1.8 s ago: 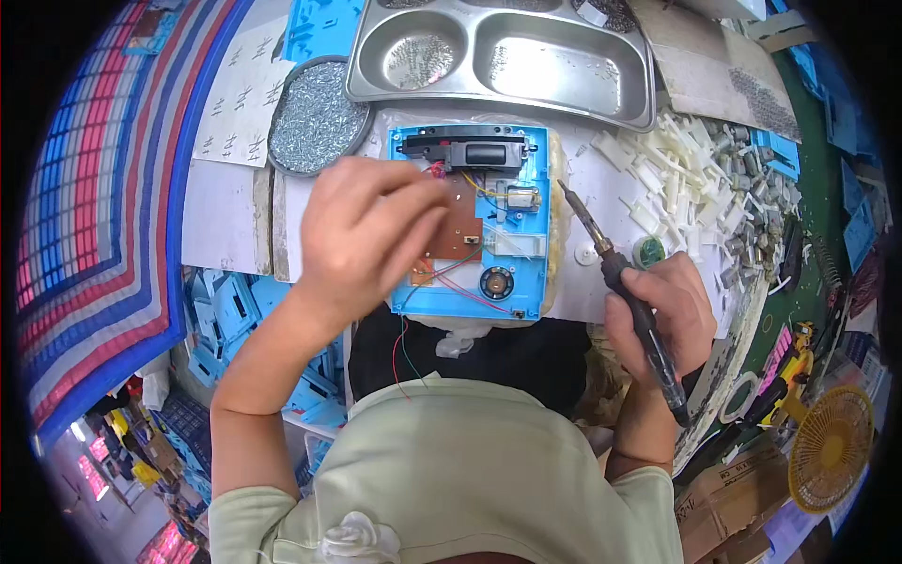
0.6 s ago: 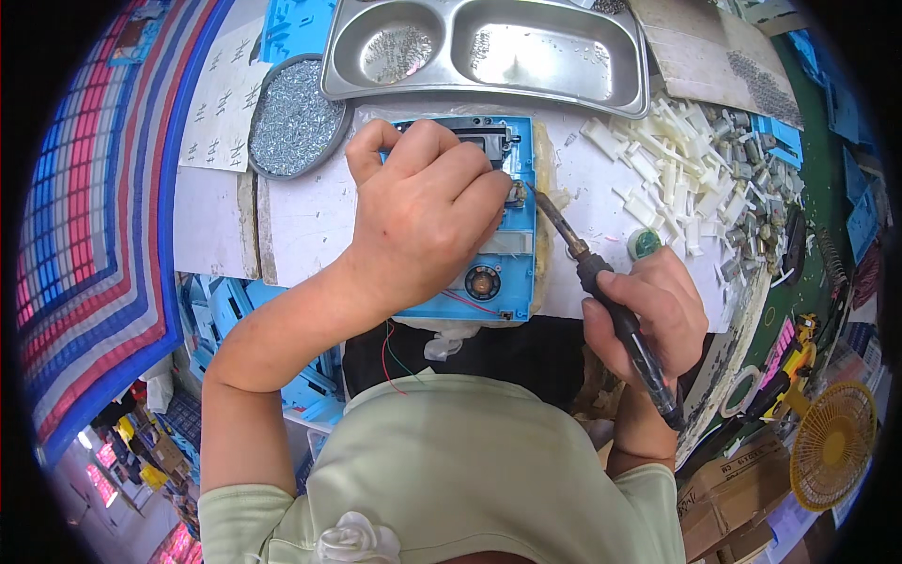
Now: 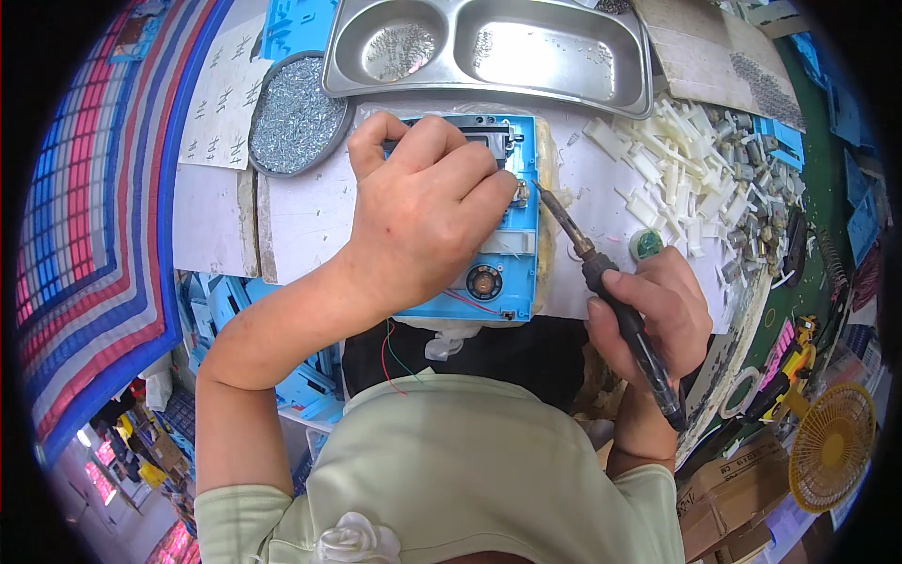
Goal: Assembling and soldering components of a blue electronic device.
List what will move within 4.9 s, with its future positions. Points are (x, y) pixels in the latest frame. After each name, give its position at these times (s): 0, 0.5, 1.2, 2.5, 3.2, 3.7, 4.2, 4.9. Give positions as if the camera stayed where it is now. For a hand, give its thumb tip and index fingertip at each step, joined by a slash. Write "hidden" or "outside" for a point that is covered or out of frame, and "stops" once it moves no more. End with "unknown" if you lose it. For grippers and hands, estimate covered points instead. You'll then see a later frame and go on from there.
black soldering iron: (610, 293) (612, 295) (614, 297) hidden (641, 272) (539, 176) (549, 175) (522, 143)
thin red and blue wires: hidden hidden hidden hidden (441, 203) (463, 185) (467, 180) hidden
left hand: (483, 198)/(498, 186) (482, 198)/(499, 183) (482, 195)/(499, 180) (488, 198)/(506, 178) (420, 201)/(432, 175) (443, 186)/(453, 167) (451, 183)/(448, 172) (463, 176)/(451, 164)

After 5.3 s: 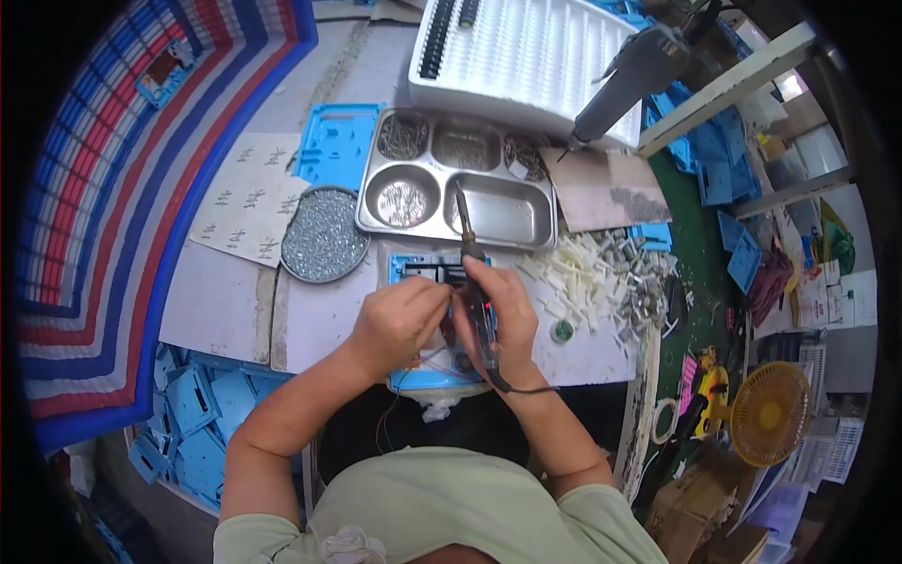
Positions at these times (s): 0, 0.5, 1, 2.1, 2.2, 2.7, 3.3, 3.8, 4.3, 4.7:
black soldering iron: (476, 285) (488, 268) (494, 276) (520, 343) stops
left hand: (447, 302)/(448, 291) (439, 299)/(444, 297) (440, 299)/(441, 295) (441, 295)/(431, 297) stops
right hand: (462, 297)/(470, 258) (460, 294)/(473, 241) (463, 289)/(479, 241) (506, 353)/(514, 334) (504, 353)/(511, 334) (507, 347)/(508, 333) stops

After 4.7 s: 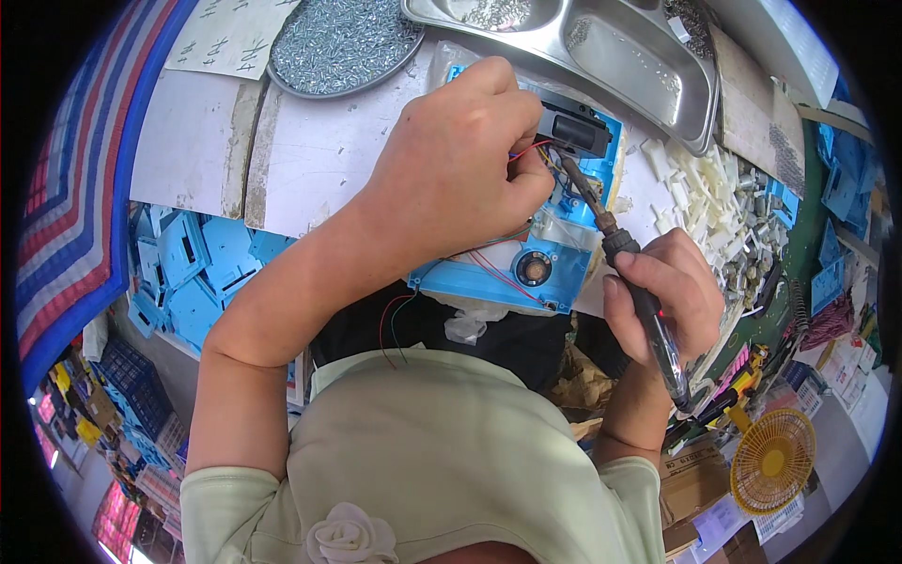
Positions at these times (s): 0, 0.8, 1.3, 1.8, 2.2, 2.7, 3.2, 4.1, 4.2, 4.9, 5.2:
black soldering iron: (630, 269) (624, 265) (627, 269) (631, 274) (634, 278) (637, 279) (722, 302) (688, 284) (696, 332) (630, 332) (627, 329)
thin red and blue wires: (528, 151) (527, 150) (528, 150) (525, 150) (522, 150) (520, 151) (502, 143) stops
left hand: (519, 146)/(504, 149) (519, 146)/(503, 149) (519, 147)/(503, 149) (518, 148)/(503, 147) (515, 149)/(500, 147) (518, 148)/(505, 149) (551, 226)/(563, 219) (534, 221)/(543, 212) (522, 238)/(535, 230) stops
right hand: (602, 268)/(622, 256) (597, 265)/(616, 251) (600, 268)/(618, 254) (604, 272)/(623, 261) (609, 275)/(629, 263) (612, 279)/(634, 266) (686, 328)/(728, 301) (639, 287)/(693, 261) (684, 350)/(703, 329) (615, 341)/(627, 324) (611, 337)/(623, 321)

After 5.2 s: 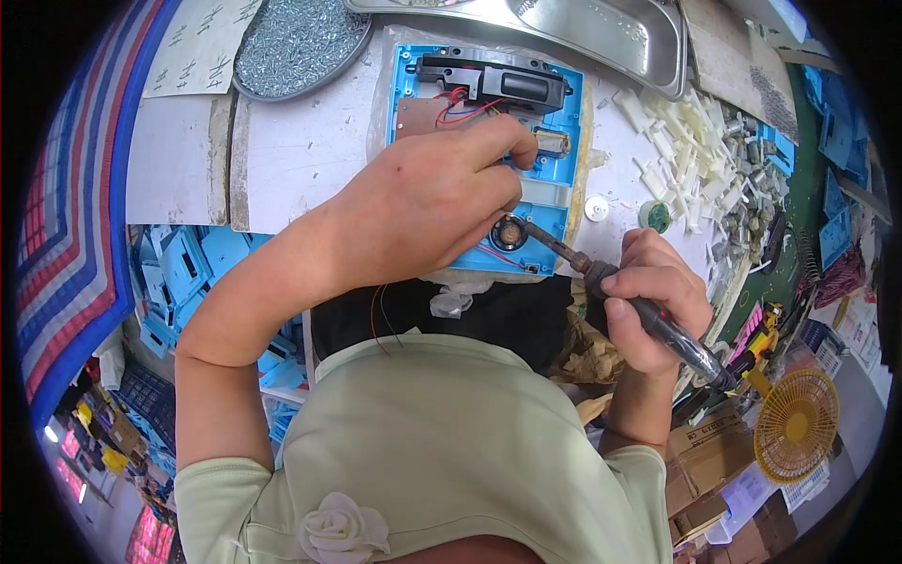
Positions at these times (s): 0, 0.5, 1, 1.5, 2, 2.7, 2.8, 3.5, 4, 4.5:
black soldering iron: (617, 288) (637, 296) (631, 295) (626, 291) (625, 290) (649, 300) (679, 312) (808, 319) (815, 298) (815, 298)
thin white speaker wires: (502, 213) (515, 217) (515, 217) hidden hidden (497, 190) (496, 188) (489, 179) (495, 192) (495, 192)
left hand: (492, 209)/(501, 198) (491, 212)/(500, 202) (496, 214)/(503, 206) (488, 216)/(502, 207) (486, 221)/(506, 206) (466, 221)/(491, 204) (455, 219)/(487, 202) (441, 202)/(478, 190) (446, 205)/(473, 186) (509, 169)/(542, 139)
right hand: (603, 298)/(611, 279) (625, 309)/(636, 289) (618, 308)/(630, 290) (611, 303)/(621, 283) (609, 302)/(623, 278) (642, 317)/(657, 290) (676, 329)/(690, 303) (818, 320)/(816, 322) (623, 181)/(632, 174) (578, 152)/(585, 153)

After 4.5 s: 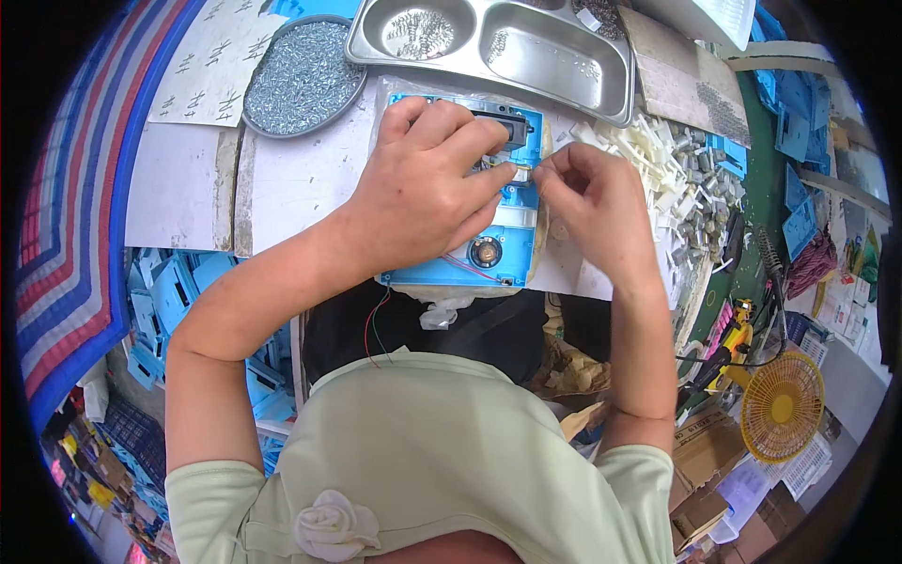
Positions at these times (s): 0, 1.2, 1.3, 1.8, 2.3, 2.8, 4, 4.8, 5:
blue plastic cover panel: hidden hidden hidden hidden hidden (805, 159) (736, 145) (476, 179) (463, 184)
left hand: (482, 198)/(508, 171) (486, 165)/(496, 146) (484, 177)/(500, 159) (452, 188)/(477, 162) (443, 212)/(481, 184) (466, 169)/(488, 151) (563, 221)/(567, 184) (428, 234)/(402, 136) (416, 246)/(379, 160)
right hand: (540, 180)/(546, 180) (513, 175)/(530, 173) (509, 175)/(528, 170) (773, 132)/(779, 134) (769, 132)/(776, 133) (824, 157)/(823, 156) (819, 231)/(816, 178) (517, 268)/(549, 202) (510, 273)/(536, 195)

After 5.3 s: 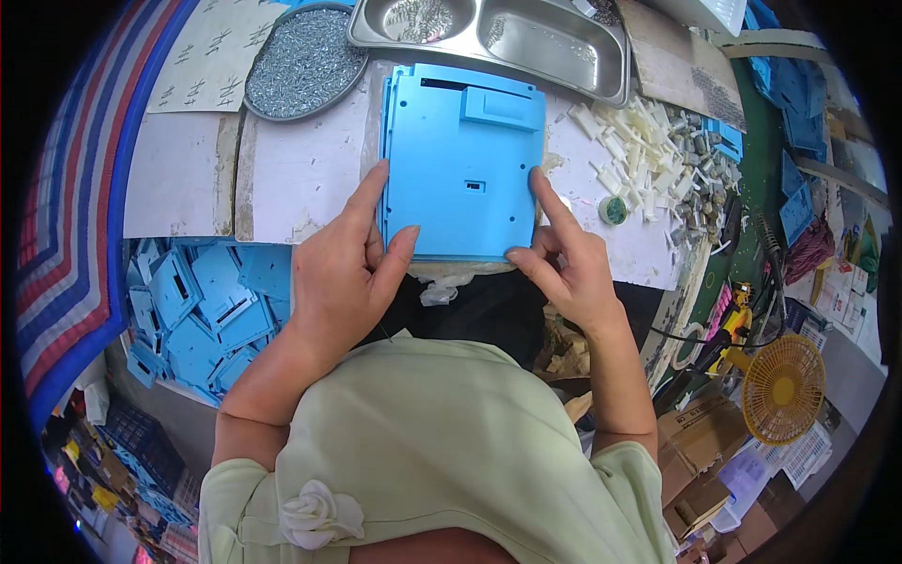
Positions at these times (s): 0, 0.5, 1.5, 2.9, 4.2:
left hand: (405, 233)/(380, 162) (394, 239)/(379, 179) (395, 274)/(367, 254) (299, 80)/(291, 81) (410, 107)/(375, 109)
right hand: (507, 257)/(536, 172) (508, 256)/(526, 170) (449, 251)/(412, 184) (332, 48)/(330, 35) (538, 91)/(539, 83)

